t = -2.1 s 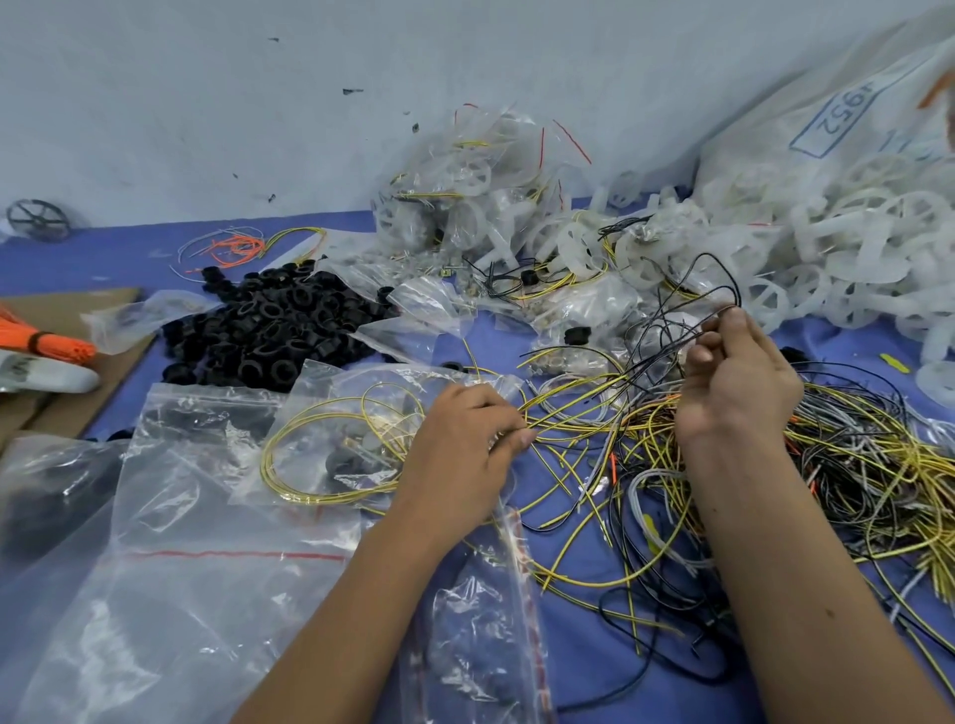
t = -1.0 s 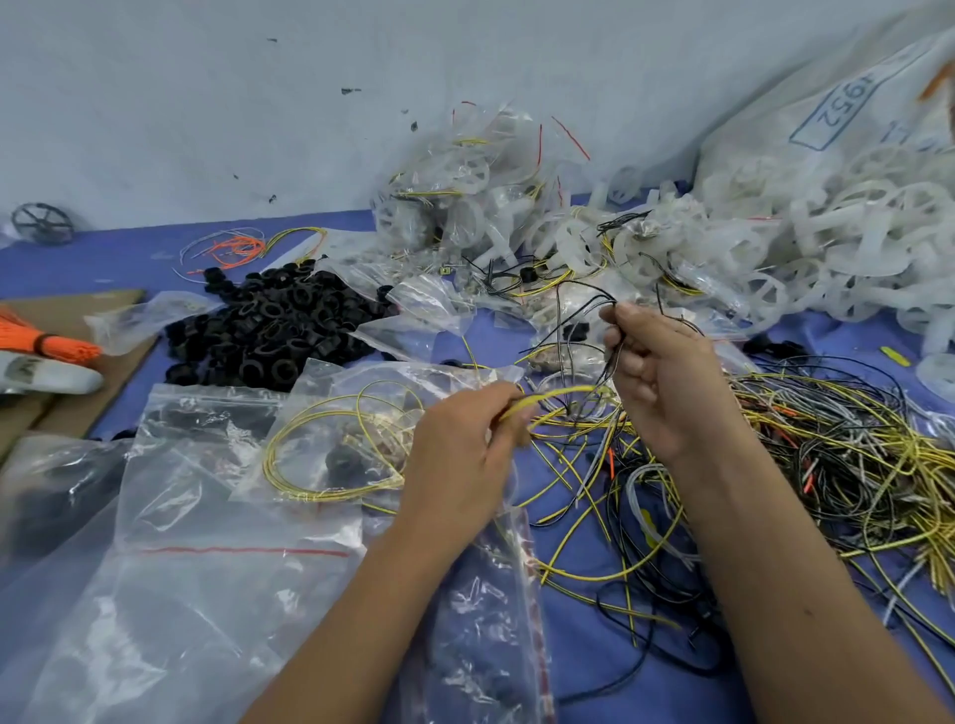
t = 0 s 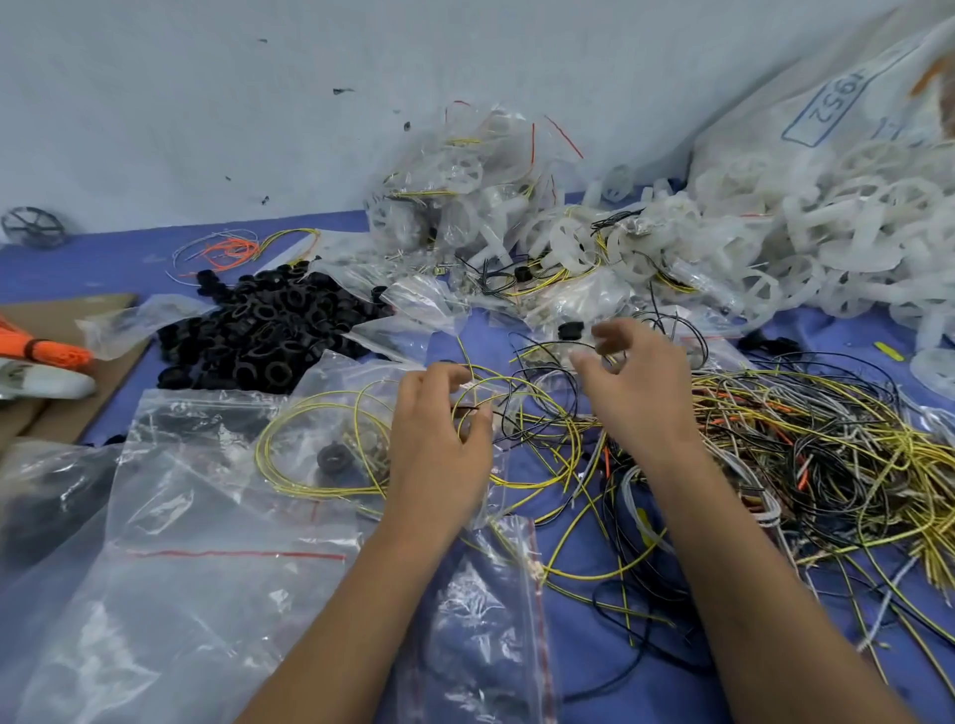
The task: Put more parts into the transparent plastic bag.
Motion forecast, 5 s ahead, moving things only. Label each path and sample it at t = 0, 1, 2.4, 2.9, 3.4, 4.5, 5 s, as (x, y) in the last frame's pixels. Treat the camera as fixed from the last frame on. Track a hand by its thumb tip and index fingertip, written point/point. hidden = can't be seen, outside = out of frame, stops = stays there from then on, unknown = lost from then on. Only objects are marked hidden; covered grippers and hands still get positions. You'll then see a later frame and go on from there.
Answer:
transparent plastic bag with parts: (370, 437) (369, 436) (370, 435) (372, 438) (374, 435) (326, 432) (326, 432)
thin black wire: (534, 396) (540, 386) (539, 423) (670, 293) (738, 331) (483, 392) (475, 409)
looped yellow wire: (522, 430) (533, 426) (538, 431) (571, 391) (551, 401) (562, 391) (562, 391)
left hand: (486, 404)/(475, 378) (462, 395)/(469, 393) (485, 406)/(483, 403) (471, 408)/(476, 411) (448, 391)/(453, 395) (424, 342)/(455, 361) (510, 426)/(484, 373)
right hand: (576, 350)/(589, 337) (554, 344)/(540, 363) (539, 441)/(528, 446) (685, 283)/(694, 296) (724, 306)/(736, 269) (507, 403)/(482, 389) (502, 419)/(459, 399)

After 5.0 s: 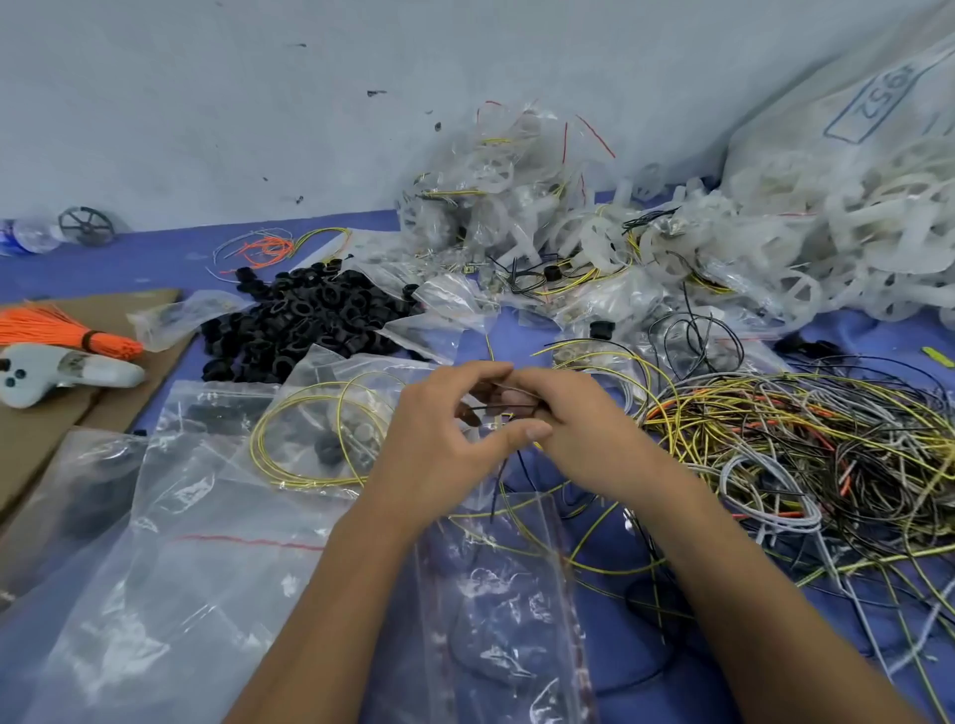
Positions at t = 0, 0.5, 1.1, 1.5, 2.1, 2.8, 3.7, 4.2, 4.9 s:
transparent plastic bag with parts: (363, 425) (363, 425) (363, 425) (376, 426) (369, 425) (390, 418) (408, 423) (417, 428) (390, 427)
thin black wire: (507, 406) (524, 397) (585, 355) (589, 383) (507, 376) (528, 458) (480, 439) (458, 430) (509, 396)
left hand: (544, 423)/(517, 371) (523, 402)/(526, 429) (492, 387)/(464, 400) (490, 424)/(493, 431) (473, 380)/(477, 396) (524, 400)/(521, 410) (404, 363)/(420, 378) (422, 377)/(421, 391) (536, 390)/(498, 403)
right hand: (534, 416)/(491, 396) (550, 381)/(529, 391) (604, 306)/(616, 341) (597, 309)/(590, 330) (497, 362)/(501, 385) (477, 395)/(469, 396) (437, 439)/(411, 431) (524, 424)/(530, 431) (521, 385)/(519, 395)

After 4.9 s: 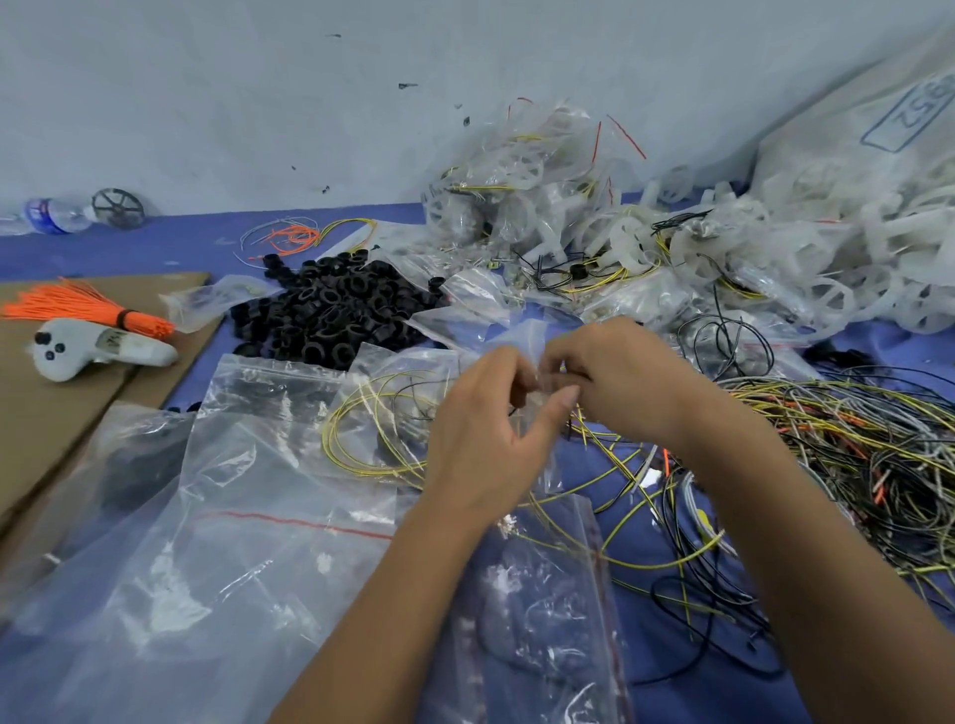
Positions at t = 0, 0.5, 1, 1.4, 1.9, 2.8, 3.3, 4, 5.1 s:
transparent plastic bag with parts: (425, 415) (425, 412) (409, 415) (400, 411) (408, 415) (406, 415) (405, 414) (426, 406) (464, 409)
thin black wire: (537, 391) (527, 395) (498, 386) (471, 327) (503, 352) (494, 357) (509, 360) hidden (444, 413)
left hand: (571, 386)/(530, 397) (539, 403)/(536, 384) (484, 385)/(485, 397) (435, 359)/(444, 378) (493, 374)/(489, 390) (493, 366)/(478, 369) (477, 354)/(475, 352) (537, 381)/(544, 378) (563, 374)/(565, 382)
right hand: (552, 381)/(550, 390) (556, 388)/(548, 402) (632, 395)/(612, 403) (667, 389)/(652, 395) (526, 372)/(523, 359) (510, 393)/(489, 405) (499, 358)/(489, 369) unknown

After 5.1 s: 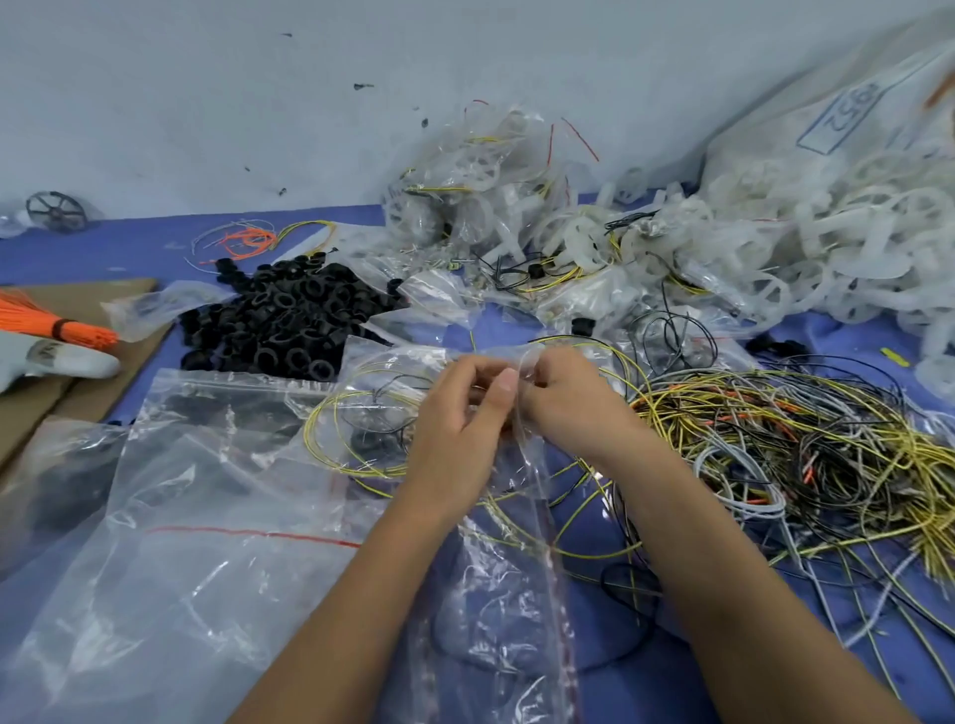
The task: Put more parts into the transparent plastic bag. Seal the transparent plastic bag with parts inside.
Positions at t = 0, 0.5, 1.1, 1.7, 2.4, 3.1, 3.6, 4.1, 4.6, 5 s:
transparent plastic bag with parts: (418, 411) (441, 405) (460, 415) (439, 417) (415, 417) (407, 414) (402, 414) (399, 408) (403, 408) (406, 413)
coiled gray-white cable: (739, 481) (739, 481) (741, 473) (717, 430) (659, 382) (671, 310) (662, 278) (537, 369) (539, 347) (507, 385)
left hand: (513, 372)/(517, 380) (535, 389)/(532, 376) (596, 451)/(596, 401) (527, 422)/(527, 435) (521, 420)/(513, 423) (502, 407)/(503, 424) (484, 397)/(491, 399) (476, 379)/(470, 351) (505, 405)/(493, 376) (502, 390)/(498, 357)
right hand: (516, 387)/(501, 407) (520, 395)/(498, 404) (716, 446)/(682, 436) (692, 405)/(687, 398) (617, 372)/(628, 353) (682, 266)/(682, 263) (701, 254)/(689, 248) (542, 343)/(535, 339) (546, 327)/(545, 317) (502, 384)/(490, 368)

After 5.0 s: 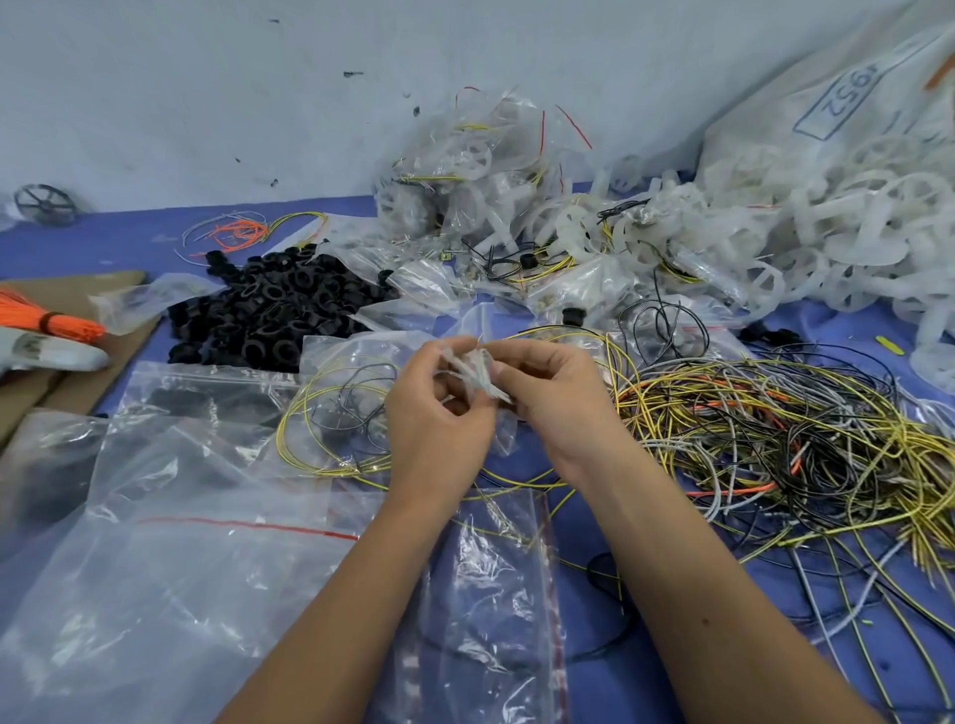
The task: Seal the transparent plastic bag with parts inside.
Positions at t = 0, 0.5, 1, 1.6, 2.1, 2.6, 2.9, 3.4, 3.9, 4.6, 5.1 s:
transparent plastic bag with parts: (391, 403) (401, 400) (399, 398) (402, 397) (409, 398) (439, 402) (435, 402) (429, 431) (433, 430) (412, 417) (411, 411)
coiled gray-white cable: (489, 373) (503, 377) (492, 360) (493, 361) (477, 383) (461, 404) (467, 390) (370, 404) stops
left hand: (487, 380)/(483, 346) (466, 378)/(480, 329) (443, 365)/(447, 323) (471, 366)/(467, 317) (496, 370)/(513, 329) (354, 333)/(367, 315) (342, 360)/(328, 349) (300, 356)/(302, 352) (367, 371)/(372, 370) (491, 369)/(472, 346) (473, 375)/(435, 353)
right hand: (488, 373)/(476, 358) (521, 373)/(510, 392) (514, 361)/(501, 334) (513, 357)/(511, 333) (509, 412)/(485, 408) (482, 392)/(486, 395) (500, 384)/(504, 400) (478, 373)/(463, 373) (472, 384)/(450, 398) (495, 388)/(492, 419) (529, 306)/(536, 320)

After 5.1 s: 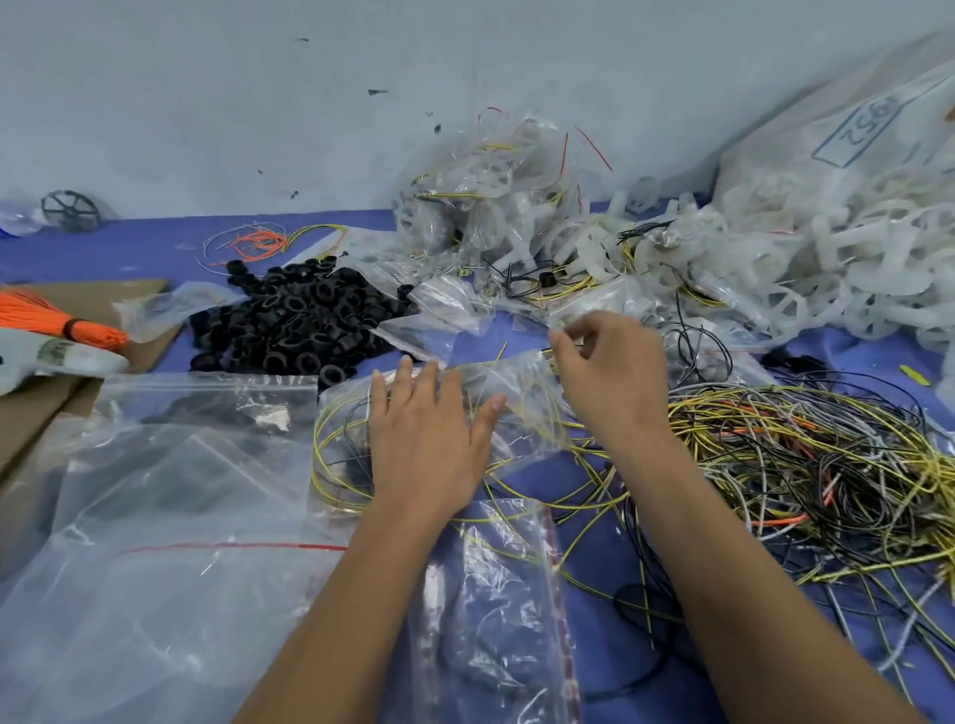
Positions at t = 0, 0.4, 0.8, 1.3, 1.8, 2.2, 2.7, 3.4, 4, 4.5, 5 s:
transparent plastic bag with parts: (433, 428) (426, 427) (426, 432) (423, 432) (424, 434) (421, 437) (417, 438) (415, 431) (422, 431) (419, 435) (416, 438)
white plastic spool: (582, 243) (586, 242) (564, 275) (461, 328) (500, 298) (537, 362) (502, 380) (421, 403) (429, 394) (411, 403) (392, 412)
left hand: (497, 395)/(456, 370) (535, 381)/(530, 358) (530, 407)/(547, 392) (511, 382)/(512, 409) (518, 396)/(519, 418) (497, 385)/(503, 366) (504, 365)/(503, 336) (512, 367)/(516, 358) (525, 368)/(532, 359) unknown
right hand: (554, 327)/(560, 341) (566, 297)/(572, 276) (573, 249)/(577, 290) (536, 340)/(482, 296) (519, 294)/(507, 306) (564, 349)/(562, 356) (516, 379)/(503, 361) (514, 427)/(493, 431) (522, 420)/(516, 429) unknown

